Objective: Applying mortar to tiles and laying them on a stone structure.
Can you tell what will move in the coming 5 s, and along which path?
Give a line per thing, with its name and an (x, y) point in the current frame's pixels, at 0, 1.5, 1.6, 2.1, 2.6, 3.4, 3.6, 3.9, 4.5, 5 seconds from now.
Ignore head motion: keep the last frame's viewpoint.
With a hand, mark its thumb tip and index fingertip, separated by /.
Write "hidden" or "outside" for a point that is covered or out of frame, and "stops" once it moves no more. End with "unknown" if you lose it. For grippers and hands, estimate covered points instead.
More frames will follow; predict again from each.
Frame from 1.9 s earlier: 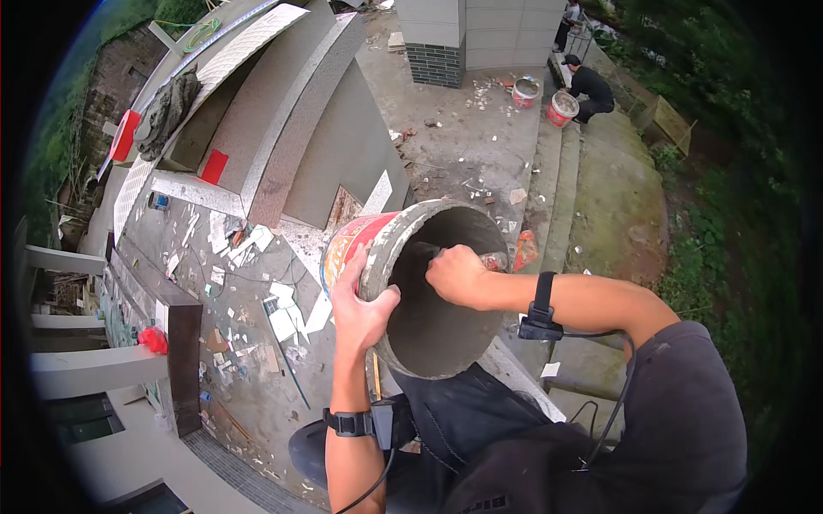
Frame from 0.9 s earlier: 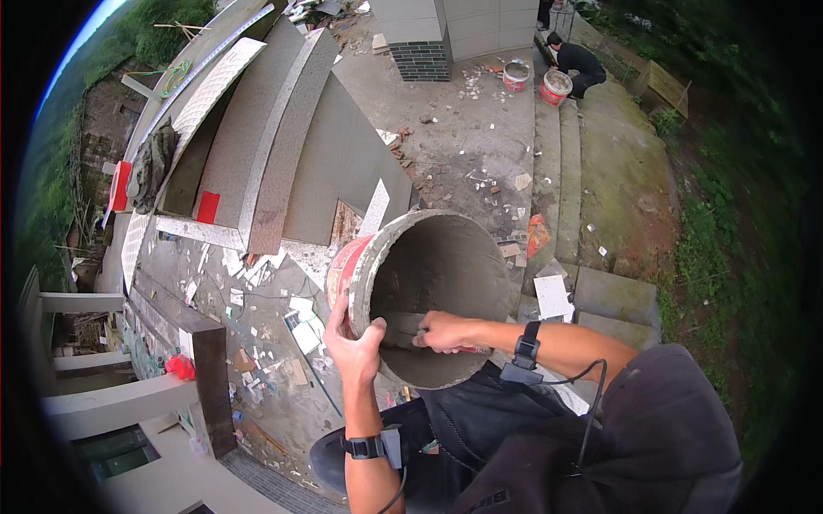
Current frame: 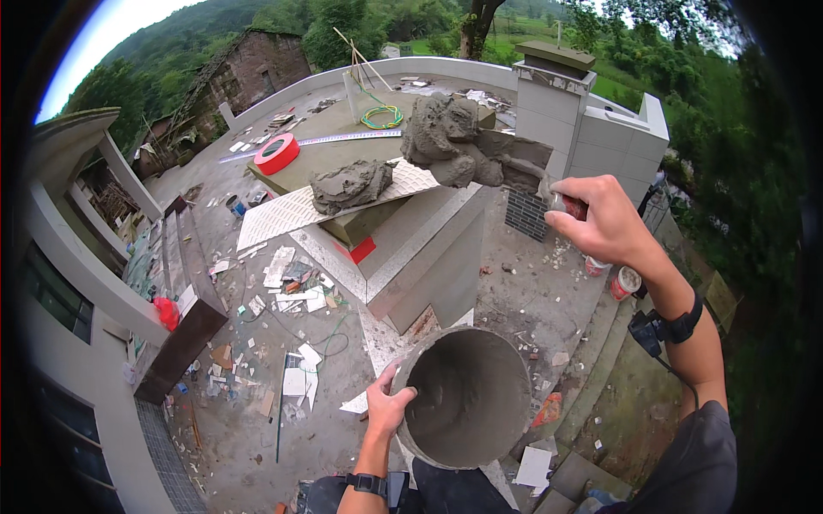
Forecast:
red and white mortar bucket: (463, 397) (523, 408) (516, 408) (529, 408) (533, 417) (539, 411) (537, 415) (538, 416) (568, 418) (476, 394)
steel trowel with red handle: (521, 167) (452, 375) (441, 378) (422, 422) (467, 404) (483, 404) (487, 397) (496, 403) (454, 438) (487, 420)
left hand: (413, 392)/(404, 363) (400, 403)/(394, 373) (397, 404)/(390, 373) (416, 409)/(418, 377) (438, 412)/(437, 381) (446, 410)/(439, 380) (461, 413)/(454, 382) (464, 414)/(456, 381) (454, 416)/(447, 384) (422, 388)/(399, 371)
right hand: (557, 220)/(559, 204) (440, 393)/(444, 392) (431, 398)/(436, 397) (421, 443)/(432, 435) (452, 411)/(461, 407) (475, 430)/(478, 427) (479, 415)/(487, 410) (497, 427)/(498, 426) (455, 443)/(466, 451) (502, 433)/(512, 442)

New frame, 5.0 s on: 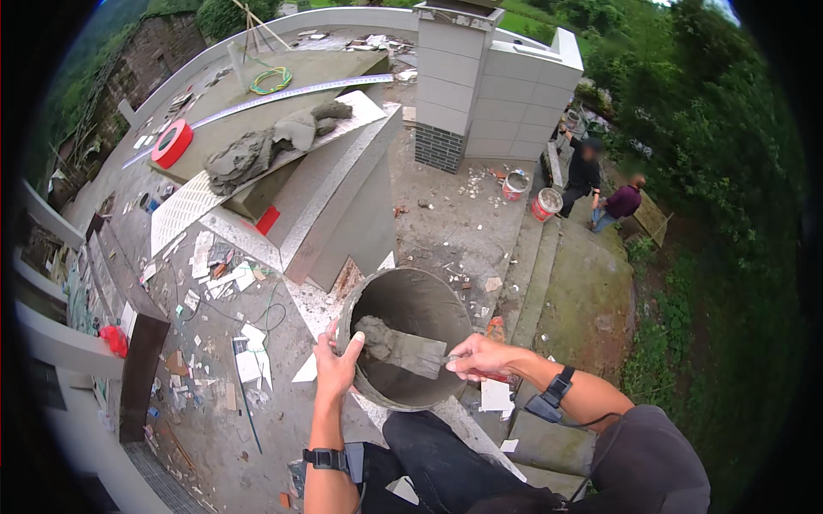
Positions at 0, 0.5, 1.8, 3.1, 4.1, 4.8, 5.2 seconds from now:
red and white mortar bucket: (406, 337) (318, 398) outside outside stops
steel trowel with red handle: (431, 357) (466, 353) (353, 429) (270, 112) (384, 107) (309, 204) (386, 190)
long white tile with mortar: (264, 157) (264, 157) (264, 157) (264, 157) (259, 164) (283, 156) (287, 153)
left hand: (360, 338)/(335, 326) (321, 421)/(311, 432) outside (166, 237)/(153, 246) (183, 262)/(194, 270) (177, 264)/(188, 272) (176, 264)/(188, 269)
right hand: (449, 367)/(460, 374) (494, 361)/(501, 362) (401, 455)/(433, 459) (290, 136)/(288, 114) (394, 133)/(411, 136) (333, 226)/(347, 220) (399, 219)/(416, 223)

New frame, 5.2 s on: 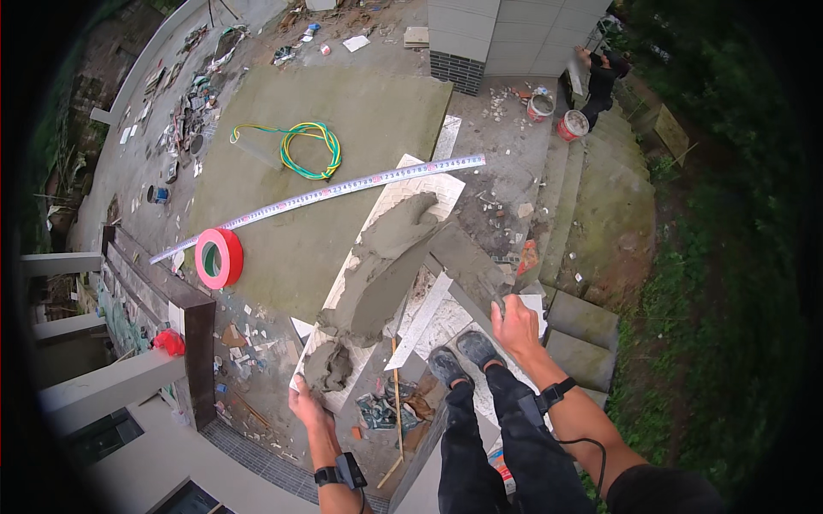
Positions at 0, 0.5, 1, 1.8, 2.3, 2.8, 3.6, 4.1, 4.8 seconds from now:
steel trowel with red handle: (473, 270) (447, 228) (431, 251) (499, 146) (440, 98) (493, 104) (531, 298) (494, 357) (554, 278)
long white tile with mortar: (381, 276) (387, 270) (381, 276) (377, 276) (373, 288) (370, 290) (364, 297) stops
white measuring tape strip: (315, 197) (315, 197) (315, 197) (306, 202) (292, 199) (284, 197) (232, 229) (169, 263) (216, 185)
left hand: (297, 374)/(304, 368) (296, 373)/(304, 366) (296, 373)/(304, 366) (304, 378)/(311, 372) (310, 378)/(317, 374) (313, 375)/(319, 371) (276, 383)/(278, 385) (207, 315)/(214, 308) (205, 293)/(201, 296)
right hand: (492, 306)/(506, 307) (465, 267)/(477, 271) (464, 281)/(480, 283) (492, 155)/(489, 140) (462, 128)/(464, 121) (498, 130)/(507, 119) (504, 297)/(527, 288) (472, 353)/(486, 347) (557, 326)/(570, 330)

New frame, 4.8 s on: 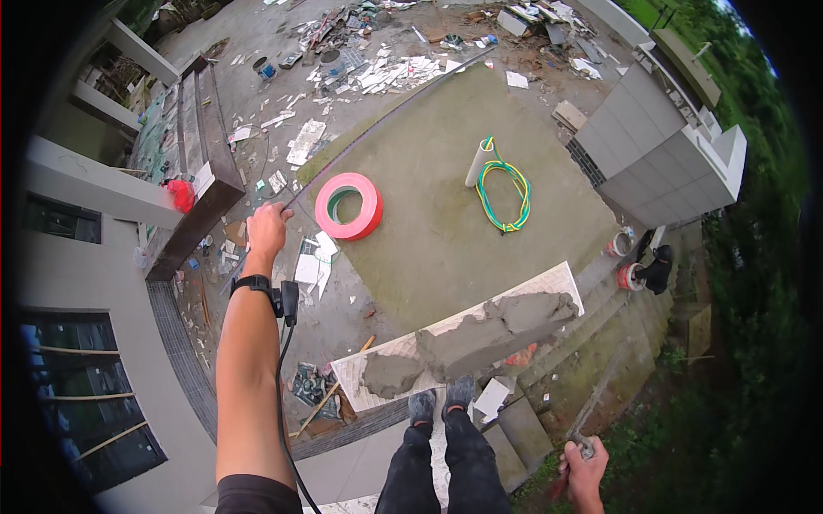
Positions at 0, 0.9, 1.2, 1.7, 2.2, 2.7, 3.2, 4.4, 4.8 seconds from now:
steel trowel with red handle: (589, 411) (443, 376) (461, 416) (529, 365) (543, 381) (518, 384) (458, 417) (471, 410) (494, 362)
long white tile with mortar: (463, 341) (464, 343) (472, 339) (479, 334) (469, 341) (481, 324) (477, 326) (475, 333) (484, 333)
white measuring tape strip: (373, 128) (304, 191) stops
left hand: (291, 213)/(283, 211) (340, 362)/(357, 360) (336, 357)/(354, 353) (336, 356)/(353, 351) (346, 366)/(362, 361) (374, 359)/(394, 351) (375, 359)/(402, 350) (366, 358)/(398, 350) (367, 357)/(398, 348)
right hand: (570, 443)/(575, 450) (447, 404)/(455, 405) (461, 437)/(469, 443) (522, 394)/(527, 406) (561, 419)/(566, 425) (541, 396)/(546, 410) (473, 440)/(479, 450) (481, 436)/(489, 438) (499, 394)/(505, 400)

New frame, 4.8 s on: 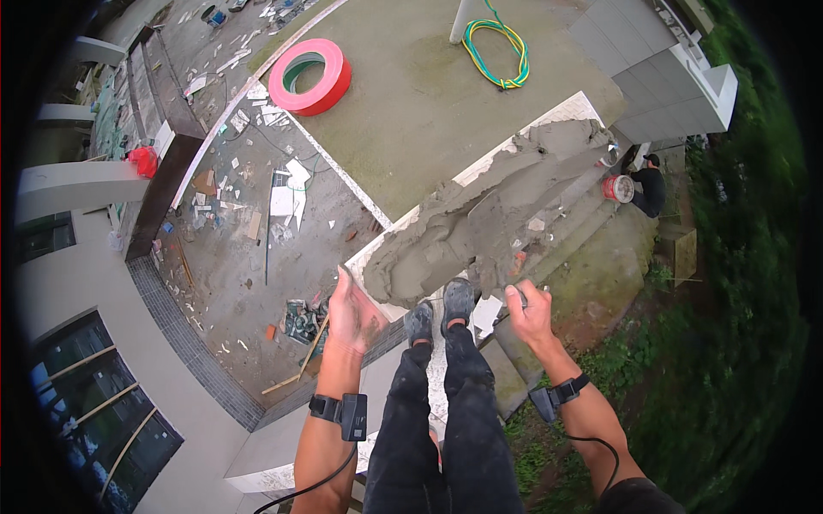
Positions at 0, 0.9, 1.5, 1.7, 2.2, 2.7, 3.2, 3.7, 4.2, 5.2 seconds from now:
steel trowel with red handle: (496, 254) (475, 321) (403, 330) (391, 338) (364, 335) (427, 267) (392, 239) (397, 197) (413, 244) (530, 162)
long white tile with mortar: (486, 208) (470, 215) (477, 209) (465, 213) (472, 216) (467, 226) (466, 228) (455, 222) (454, 205) hidden
left hand: (342, 262)/(380, 247) (346, 259)/(377, 262) (395, 302)/(423, 274) (399, 306)/(406, 284) (392, 308)/(407, 288) (378, 268)/(408, 243) (371, 273)/(409, 245) (349, 276)/(390, 247) (316, 269)/(367, 239) unknown
right hand: (507, 293)/(515, 301) (510, 338)/(526, 338) (440, 345)/(465, 334) (433, 362)/(460, 349) (402, 340)/(424, 326) (487, 291)/(506, 281) (440, 257)/(465, 243) (445, 227)/(476, 221) (482, 270)/(516, 262) (585, 192)/(604, 194)

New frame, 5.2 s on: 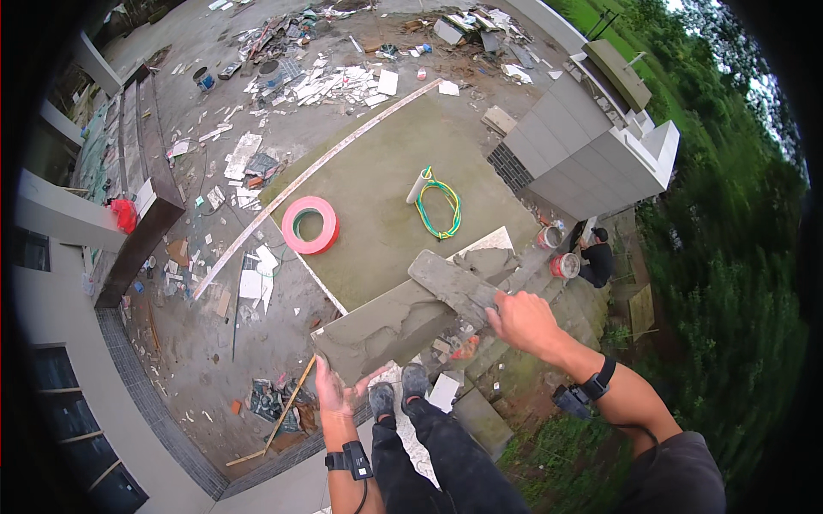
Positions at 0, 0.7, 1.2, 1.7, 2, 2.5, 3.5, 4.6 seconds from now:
steel trowel with red handle: (460, 290) (513, 272) (437, 296) (535, 296) (484, 297) (452, 328) (499, 327) (536, 314)
long white tile with mortar: hidden (418, 305) (424, 299) (421, 299) (421, 299) (396, 314) (383, 311) (384, 321)
right hand: (494, 306)/(509, 305) (532, 282)/(537, 293) (453, 303)/(464, 303) (546, 328)/(552, 338) (492, 334)/(499, 340) (461, 361)/(470, 370) (495, 360)/(499, 369) (548, 340)/(554, 345)

